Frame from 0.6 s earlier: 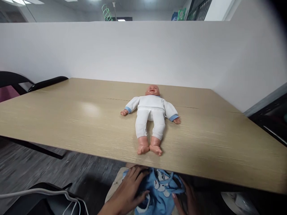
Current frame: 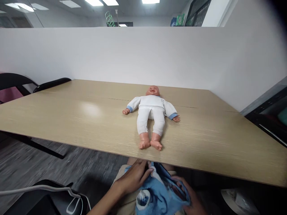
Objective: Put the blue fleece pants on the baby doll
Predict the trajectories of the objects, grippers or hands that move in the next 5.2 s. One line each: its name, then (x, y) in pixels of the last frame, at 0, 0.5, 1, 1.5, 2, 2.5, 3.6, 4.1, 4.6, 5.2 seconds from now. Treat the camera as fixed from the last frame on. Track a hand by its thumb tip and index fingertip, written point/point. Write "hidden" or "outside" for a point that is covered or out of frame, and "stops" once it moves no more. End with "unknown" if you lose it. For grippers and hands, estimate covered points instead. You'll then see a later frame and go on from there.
blue fleece pants: (161, 191) (159, 190) (162, 146) (164, 120) (162, 102) (162, 104) (160, 102) (157, 102) (154, 128) (153, 119)
left hand: (153, 170)/(151, 170) (150, 214)/(146, 156) (154, 123)/(156, 114) (156, 95)/(157, 97) (159, 92)/(159, 94) (157, 98)/(154, 101) (155, 94)/(159, 97) (152, 104)/(148, 111) (149, 122)/(149, 123) (146, 117)/(147, 117)
right hand: (175, 187)/(171, 179) (171, 196)/(171, 199) (170, 113)/(172, 119) (169, 95)/(164, 98) (167, 91)/(162, 91) (166, 104)/(158, 100) (165, 114)/(156, 110) (161, 114)/(153, 108) (156, 127)/(152, 121) (155, 116)/(154, 116)

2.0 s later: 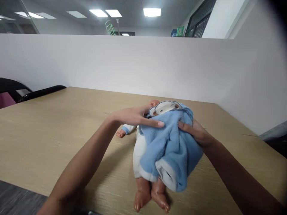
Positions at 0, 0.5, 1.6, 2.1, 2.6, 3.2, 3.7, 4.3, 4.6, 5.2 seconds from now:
blue fleece pants: (170, 143) (170, 148) (167, 143) (165, 158) (157, 178) (156, 157) (150, 181) (147, 187) (149, 184) (152, 163)
left hand: (166, 125)/(164, 122) (162, 134)/(157, 134) (159, 126)/(163, 126) (156, 156)/(148, 159) (151, 164)/(149, 161) (146, 149)/(147, 148) (140, 176)/(140, 175) (141, 183)/(143, 185) (142, 181)/(142, 173) (136, 154)/(139, 151)
right hand: (175, 121)/(167, 115) (174, 140)/(162, 126) (174, 159)/(159, 143) (172, 177)/(156, 145) (160, 169)/(154, 155) (157, 148)/(156, 147) (155, 179)/(154, 177) (155, 186)/(153, 182) (156, 184)/(149, 160) (152, 166)/(149, 156)

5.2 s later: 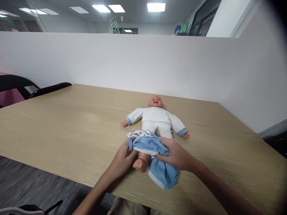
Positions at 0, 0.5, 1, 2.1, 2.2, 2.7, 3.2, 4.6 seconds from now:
blue fleece pants: (155, 153) (163, 156) (167, 154) (172, 154) (173, 154) (172, 156) (171, 150) (167, 168)
left hand: (140, 145)/(142, 143) (145, 139)/(147, 137) (159, 130)/(160, 125) (174, 145)/(177, 151) (174, 146)/(175, 148) (169, 148)/(169, 149) (166, 153)/(171, 152) (168, 167)/(171, 148)
right hand: (155, 156)/(152, 148) (172, 147)/(168, 139) (179, 143)/(177, 140) (183, 163)/(177, 159) (181, 151)/(175, 151) (190, 166)/(178, 163) (198, 162)/(177, 159) (182, 177)/(181, 167)

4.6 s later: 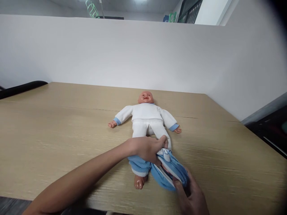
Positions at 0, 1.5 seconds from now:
blue fleece pants: (161, 168) (153, 146)
left hand: (161, 168)/(164, 146) (136, 130)/(135, 132)
right hand: (176, 176)/(175, 165) (164, 128)/(161, 129)

